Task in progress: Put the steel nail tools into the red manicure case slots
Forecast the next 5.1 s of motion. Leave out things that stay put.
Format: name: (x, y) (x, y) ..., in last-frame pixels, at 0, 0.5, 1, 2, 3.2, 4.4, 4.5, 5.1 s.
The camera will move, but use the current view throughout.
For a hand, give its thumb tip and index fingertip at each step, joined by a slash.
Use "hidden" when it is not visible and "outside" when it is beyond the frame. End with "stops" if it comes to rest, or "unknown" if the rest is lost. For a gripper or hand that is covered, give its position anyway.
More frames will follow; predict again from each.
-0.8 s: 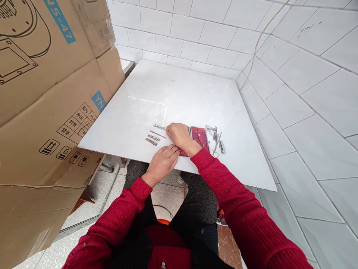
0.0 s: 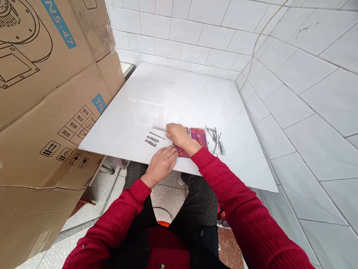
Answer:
slim steel manicure tool: (162, 129) (185, 125) (181, 132) (182, 135) (180, 137) stops
right hand: (170, 131)/(168, 132) (185, 130)/(182, 118) (184, 131)/(179, 125) (184, 146)/(183, 143) (187, 134)/(179, 132) (187, 129)/(184, 129) (188, 129)/(184, 129) (166, 135)/(166, 140)

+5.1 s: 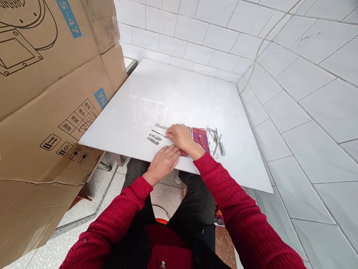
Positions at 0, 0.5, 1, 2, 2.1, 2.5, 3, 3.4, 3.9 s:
thin steel pick: (159, 134) (156, 133) (156, 133) (154, 131) (155, 131) (154, 132) (170, 122) (187, 128) (186, 130)
right hand: (169, 134)/(168, 139) (162, 134)/(160, 137) (162, 133)/(161, 135) (160, 131)/(159, 134) (160, 131)/(158, 133) (161, 131)/(158, 133) (172, 124)/(171, 126) (187, 128)/(186, 120) (186, 128)/(184, 122)

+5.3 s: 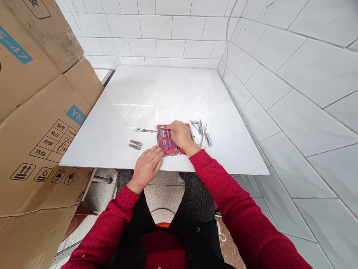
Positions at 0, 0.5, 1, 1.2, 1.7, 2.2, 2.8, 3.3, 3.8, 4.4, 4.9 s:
steel cuticle pusher: (145, 129) (145, 129) (144, 130) (144, 130) (147, 132) (162, 127) (171, 128) (169, 131) (168, 135) (167, 136) hidden
right hand: (172, 129)/(166, 130) (154, 131)/(154, 135) (146, 133)/(147, 133) (147, 133)/(147, 133) (151, 134)/(150, 136) (162, 131)/(159, 119) (172, 127)/(168, 119) (170, 128)/(166, 122) (173, 127)/(166, 127) (168, 126)/(164, 127) (151, 128)/(149, 129)

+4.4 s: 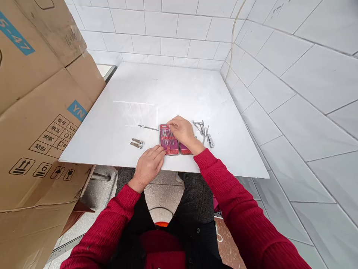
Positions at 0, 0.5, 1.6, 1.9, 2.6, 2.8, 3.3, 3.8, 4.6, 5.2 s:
flat steel nail file: (148, 128) (150, 129) (155, 123) (165, 122) (174, 123) (173, 124) (174, 125) (173, 127) (172, 129) (172, 134)
right hand: (171, 126)/(167, 126) (153, 127)/(151, 127) (153, 127)/(154, 128) (162, 129)/(163, 126) (174, 126)/(171, 116) (174, 127)/(173, 113) (174, 123)/(173, 112) (174, 123)/(172, 115) (179, 123)/(171, 120) (177, 126)/(172, 128)

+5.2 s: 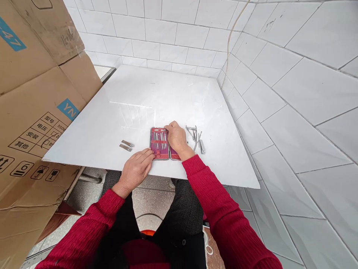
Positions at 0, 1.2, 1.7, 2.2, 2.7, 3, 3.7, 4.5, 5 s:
steel nail clipper: (125, 147) (125, 147) (125, 150) (126, 149) (140, 143) (155, 149) (159, 156) (157, 158) hidden
left hand: (150, 161)/(157, 156) (152, 164)/(155, 163) (153, 165)/(156, 160) (153, 166)/(155, 162) (151, 164)/(155, 159) (151, 164)/(156, 158) (152, 163)/(156, 158) (151, 164)/(156, 158) (151, 164)/(154, 162)
right hand: (170, 130)/(164, 132) (127, 149)/(130, 150) (129, 152)/(128, 150) (130, 152)/(129, 149) (146, 146)/(144, 143) (160, 150)/(159, 149) (165, 159)/(166, 159) (158, 158)/(158, 159) (129, 144)/(133, 145)

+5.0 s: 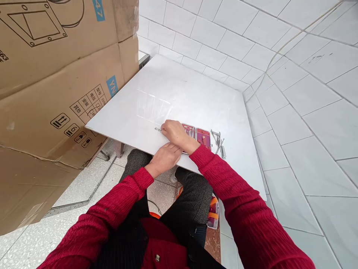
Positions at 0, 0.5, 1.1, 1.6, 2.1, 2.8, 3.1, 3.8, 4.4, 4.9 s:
steel nail clipper: (159, 129) (160, 130) (162, 132) (159, 132) (160, 132) (190, 146) (188, 148) (186, 146) (189, 145) (192, 145)
left hand: (180, 153)/(182, 153) (180, 154)/(182, 153) (180, 154)/(183, 152) (180, 154)/(183, 151) (179, 154)/(182, 153) (181, 153)/(186, 149) (180, 153)/(185, 149) (180, 151)/(186, 148) (185, 148)/(190, 145) (192, 128)/(191, 129)
right hand: (163, 130)/(164, 132) (163, 133)/(162, 131) (165, 133)/(164, 132) (162, 131)/(163, 133) (163, 133)/(162, 131) (195, 147)/(193, 147) (192, 148)/(191, 147) (186, 144)/(182, 144) (189, 146)/(186, 143) (195, 144)/(193, 138)

